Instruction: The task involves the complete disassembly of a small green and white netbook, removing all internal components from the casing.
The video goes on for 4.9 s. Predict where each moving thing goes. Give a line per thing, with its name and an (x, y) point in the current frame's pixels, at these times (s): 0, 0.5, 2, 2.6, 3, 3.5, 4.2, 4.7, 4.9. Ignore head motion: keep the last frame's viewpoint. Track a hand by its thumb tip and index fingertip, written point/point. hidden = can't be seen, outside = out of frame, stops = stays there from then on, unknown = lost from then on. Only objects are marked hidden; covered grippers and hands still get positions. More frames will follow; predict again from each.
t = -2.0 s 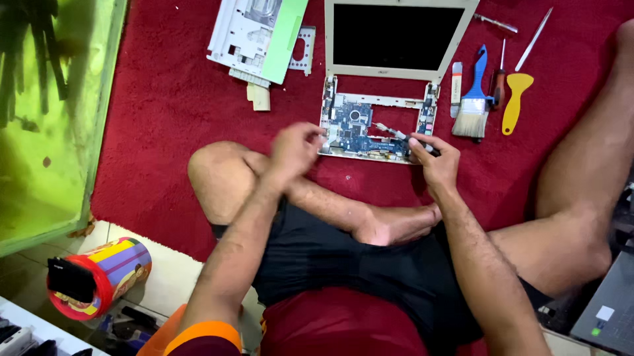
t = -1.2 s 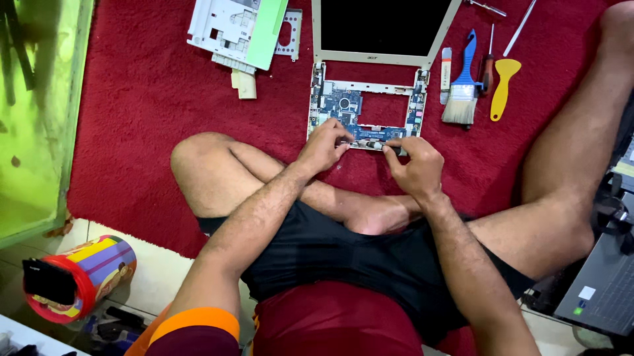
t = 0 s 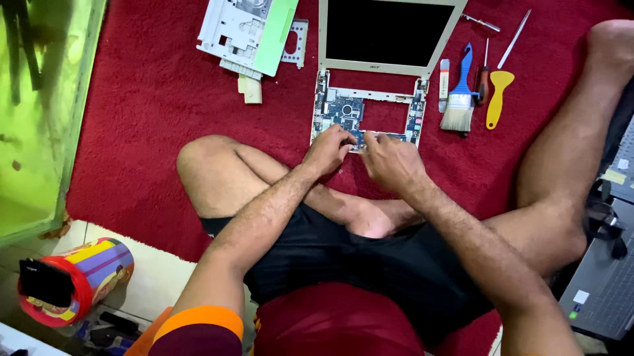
black and silver precision screwdriver: (365, 144) (365, 143) (386, 137) (385, 137) (385, 137) (385, 136) (385, 136) (398, 160) (363, 152)
left hand: (349, 147)/(354, 143) (349, 147)/(352, 144) (276, 93)/(274, 90) (281, 102)/(278, 94) (271, 93)/(273, 95) (277, 97)/(276, 96) (297, 109)/(296, 100) (342, 154)/(342, 147) (343, 154)/(344, 151)
right hand: (361, 158)/(369, 144) (368, 148)/(378, 143) (388, 139)/(391, 133) (386, 138)/(391, 132) (386, 138)/(390, 133) (385, 138)/(389, 133) (386, 137)/(389, 132) (402, 127)/(396, 140) (357, 159)/(357, 150)

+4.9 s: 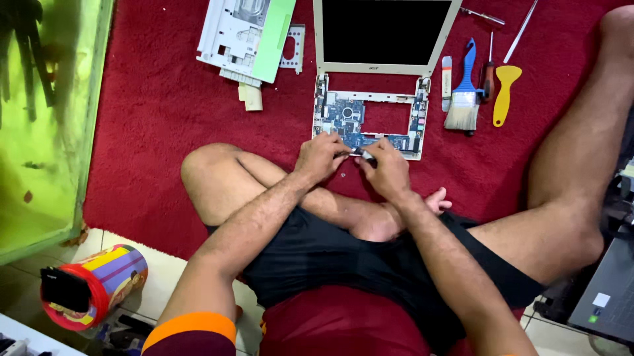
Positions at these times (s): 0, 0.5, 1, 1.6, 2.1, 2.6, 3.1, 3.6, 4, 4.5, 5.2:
black and silver precision screwdriver: (365, 155) (363, 157) (364, 153) (409, 152) (402, 147) (345, 142) (338, 144) (333, 145) hidden hidden (314, 142)
left hand: (345, 158)/(346, 155) (343, 157)/(346, 157) (343, 156)/(345, 157) (340, 156)/(338, 147) (310, 144)/(309, 137) (310, 147)/(314, 137) stops
right hand: (359, 163)/(359, 154) (361, 161)/(356, 154) (358, 159)/(358, 153) (391, 161)/(393, 153) (391, 148)/(389, 146) (335, 141)/(332, 138) (327, 144)/(326, 141) (324, 148)/(327, 136) (320, 148)/(321, 153) (311, 146)/(310, 140) (321, 148)/(314, 138)

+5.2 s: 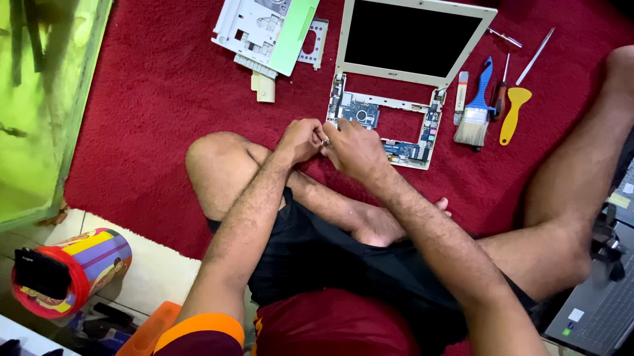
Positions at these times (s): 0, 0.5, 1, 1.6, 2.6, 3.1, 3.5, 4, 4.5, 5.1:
black and silver precision screwdriver: (328, 141) (348, 139) (374, 139) (376, 146) (383, 145) (385, 145) (357, 104) (337, 110) (340, 112) (335, 114)
left hand: (318, 145)/(321, 140) (319, 146)/(323, 140) (322, 140)/(324, 138) (292, 98)/(290, 93) (294, 102)/(295, 99) (330, 122)/(328, 114) (336, 120)/(331, 115) (339, 123)/(333, 118) (338, 126)/(335, 122) (339, 121)/(333, 116)
right hand: (334, 148)/(329, 137) (348, 146)/(347, 136) (365, 142)/(370, 133) (373, 147)/(379, 140) (375, 146)/(381, 139) (394, 134)/(390, 139) (357, 111)/(361, 106) (349, 99)/(344, 106) (344, 101)/(338, 105) (341, 101)/(332, 100)

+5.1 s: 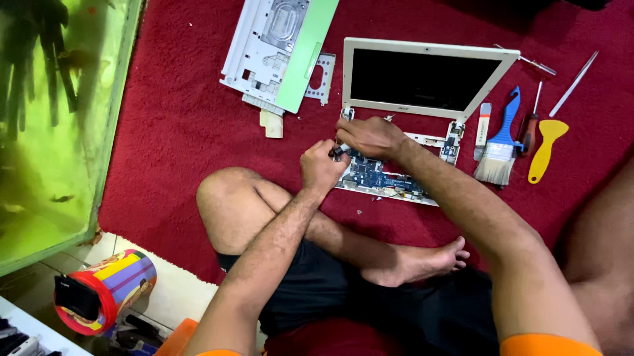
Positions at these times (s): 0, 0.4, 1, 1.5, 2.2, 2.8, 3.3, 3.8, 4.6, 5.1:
black and silver precision screwdriver: (343, 148) (344, 135) (373, 136) (345, 157) (342, 144) (351, 175) (393, 242) (420, 277) stops
left hand: (346, 157)/(340, 152) (341, 154)/(338, 145) (340, 146)/(336, 137) (342, 147)/(344, 135) (334, 131)/(336, 131) (342, 135)/(344, 129) (337, 127)/(334, 126) (334, 169)/(334, 161) (340, 165)/(340, 161) (339, 165)/(341, 160)
right hand: (349, 135)/(340, 134) (351, 128)/(345, 129) (375, 116)/(379, 111) (359, 135)/(360, 132) (356, 134)/(358, 140) (369, 163)/(366, 155) (385, 224)/(386, 210) (400, 203)/(407, 185) (355, 176)/(356, 170) (348, 167)/(351, 166)

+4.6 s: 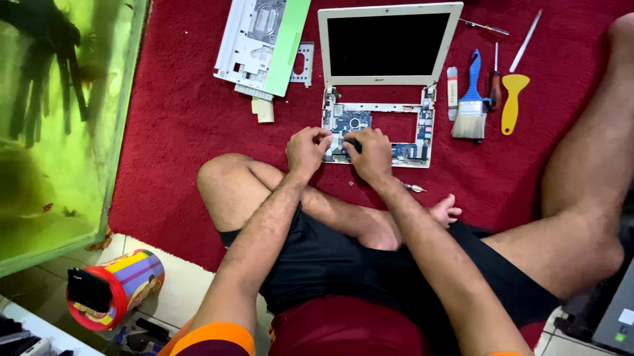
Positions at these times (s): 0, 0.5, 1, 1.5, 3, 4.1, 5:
blue netbook motherboard: (353, 129) (353, 129) (353, 129) (353, 129) (353, 129) (358, 131) (382, 89)
short white ribbon cable: (336, 143) (332, 145) (333, 144) (332, 153) (297, 112) (298, 106) (298, 106)
left hand: (330, 141)/(330, 137) (329, 142)/(331, 138) (328, 143)/(328, 139) (335, 157)/(328, 153) (290, 126)/(290, 119) (318, 151)/(326, 132) (327, 125)/(315, 98)
right hand: (344, 148)/(345, 141) (337, 141)/(340, 140) (339, 143)/(340, 140) (351, 167)/(346, 154) (391, 166)/(392, 148) (388, 152)/(392, 140) (411, 135)/(411, 124)

